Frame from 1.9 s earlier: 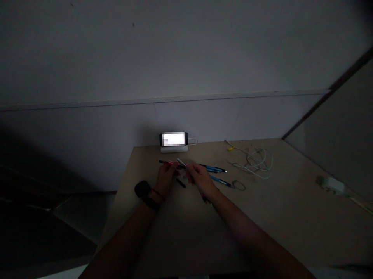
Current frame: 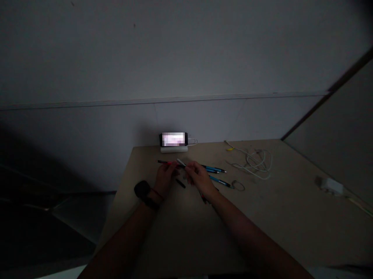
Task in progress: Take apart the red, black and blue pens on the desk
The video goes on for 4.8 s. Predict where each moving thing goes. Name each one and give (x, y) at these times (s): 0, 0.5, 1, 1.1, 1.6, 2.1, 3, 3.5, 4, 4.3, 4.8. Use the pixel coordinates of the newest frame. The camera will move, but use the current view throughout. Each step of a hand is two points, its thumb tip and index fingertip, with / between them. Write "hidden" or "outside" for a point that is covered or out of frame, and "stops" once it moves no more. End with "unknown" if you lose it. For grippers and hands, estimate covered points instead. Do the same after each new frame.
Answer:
black pen grip section: (182, 167) (182, 167) (184, 165) (185, 165) (189, 162) (194, 159) (190, 162) stops
thin white ink refill: hidden hidden hidden hidden (178, 162) (182, 157) (180, 164) (181, 166) (182, 167) (181, 168) (180, 176)
left hand: (177, 161)/(178, 167) (177, 161)/(178, 167) (176, 160)/(177, 166) (176, 161)/(176, 166) (173, 160)/(174, 164) (168, 160)/(171, 164) (170, 159)/(173, 161) (172, 159)/(176, 165) (173, 161)/(176, 168) stops
right hand: (185, 165)/(186, 172) (186, 165)/(187, 171) (185, 167)/(186, 167) (185, 167)/(187, 166) (190, 165)/(192, 162) (195, 159)/(197, 160) (191, 161)/(192, 162) (192, 160)/(194, 161) (194, 159)/(195, 161) (194, 159)/(195, 161) (191, 161)/(191, 160)

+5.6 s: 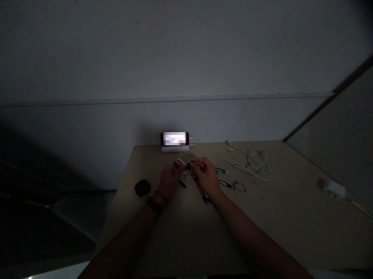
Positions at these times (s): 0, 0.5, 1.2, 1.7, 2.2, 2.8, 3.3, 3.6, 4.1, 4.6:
left hand: (183, 167)/(185, 167) (186, 170)/(187, 167) (177, 162)/(179, 159) (176, 161)/(179, 162) (183, 171)/(185, 168) (179, 168)/(181, 164) (180, 167)/(181, 163) (180, 167)/(181, 163) (183, 167)/(184, 165) (187, 170)/(186, 166)
right hand: (190, 163)/(192, 163) (190, 164)/(193, 161) (185, 172)/(182, 170) (191, 164)/(189, 161) (192, 162)/(192, 161) (195, 160)/(195, 160) (194, 160)/(195, 160) (194, 161)/(194, 160) (189, 164)/(189, 163) (193, 162)/(194, 161)

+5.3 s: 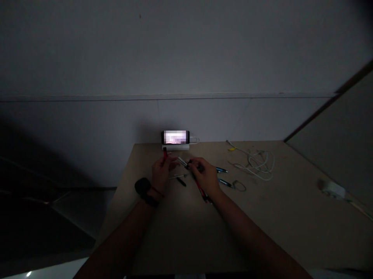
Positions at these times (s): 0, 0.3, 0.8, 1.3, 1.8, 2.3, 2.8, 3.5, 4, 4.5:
red pen barrel with black end: (166, 157) (164, 156) (168, 158) (171, 162) (172, 162) (175, 164) (179, 166) (177, 165) (179, 166) (181, 166)
black pen grip section: (189, 164) (187, 167) (186, 167) (181, 171) stops
left hand: (172, 156)/(173, 154) (168, 154)/(171, 154) (173, 157)/(175, 159) (177, 161)/(178, 166) (178, 162)/(178, 167) (181, 164)/(182, 167) (181, 167)/(183, 166) (177, 166)/(179, 167) (179, 166)/(182, 162) (182, 167)/(185, 163)
right hand: (191, 164)/(190, 161) (189, 166)/(188, 165) (188, 166)/(188, 164) (187, 171)/(183, 168) (189, 176)/(187, 176) (189, 171)/(187, 173) (187, 170)/(185, 168) (191, 173)/(187, 172) (188, 170)/(186, 170) (186, 167)/(185, 162)

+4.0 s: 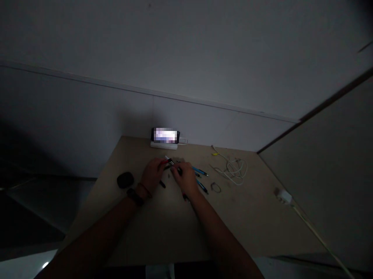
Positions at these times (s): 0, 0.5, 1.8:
red pen barrel with black end: (165, 164) (167, 164) (172, 160)
right hand: (173, 168)/(172, 169) (172, 166)/(172, 161) (182, 160)/(181, 160)

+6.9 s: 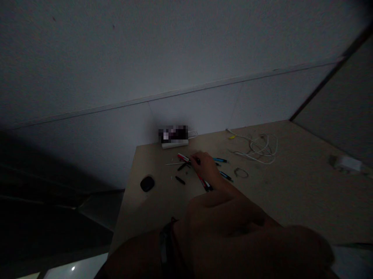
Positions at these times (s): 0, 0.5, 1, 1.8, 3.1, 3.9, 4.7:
red pen with black grip: (203, 182) (203, 182) (203, 182) hidden hidden (185, 168) (188, 168)
right hand: (191, 159)/(190, 161) (191, 159)/(190, 161) (200, 152)/(197, 154) (195, 170)/(198, 170) (193, 174)/(197, 174) (190, 157)/(195, 165) (193, 152)/(192, 157)

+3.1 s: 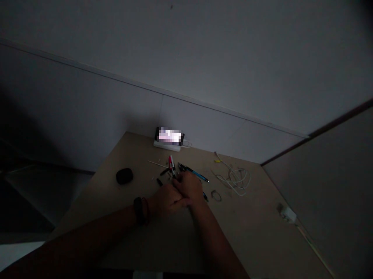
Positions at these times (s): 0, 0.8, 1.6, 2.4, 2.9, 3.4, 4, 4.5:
left hand: (190, 203)/(175, 212) (179, 177)/(168, 186) (185, 187)/(173, 191) (189, 189)/(173, 192) (188, 188)/(173, 192) (189, 188)/(173, 192) (188, 187)/(174, 191) (183, 181)/(173, 186)
right hand: (175, 181)/(178, 183) (182, 164)/(182, 173) (187, 161)/(184, 165) (191, 160)/(187, 163) (192, 160)/(187, 164) (191, 160)/(190, 165) (193, 160)/(191, 166) (188, 161)/(184, 165)

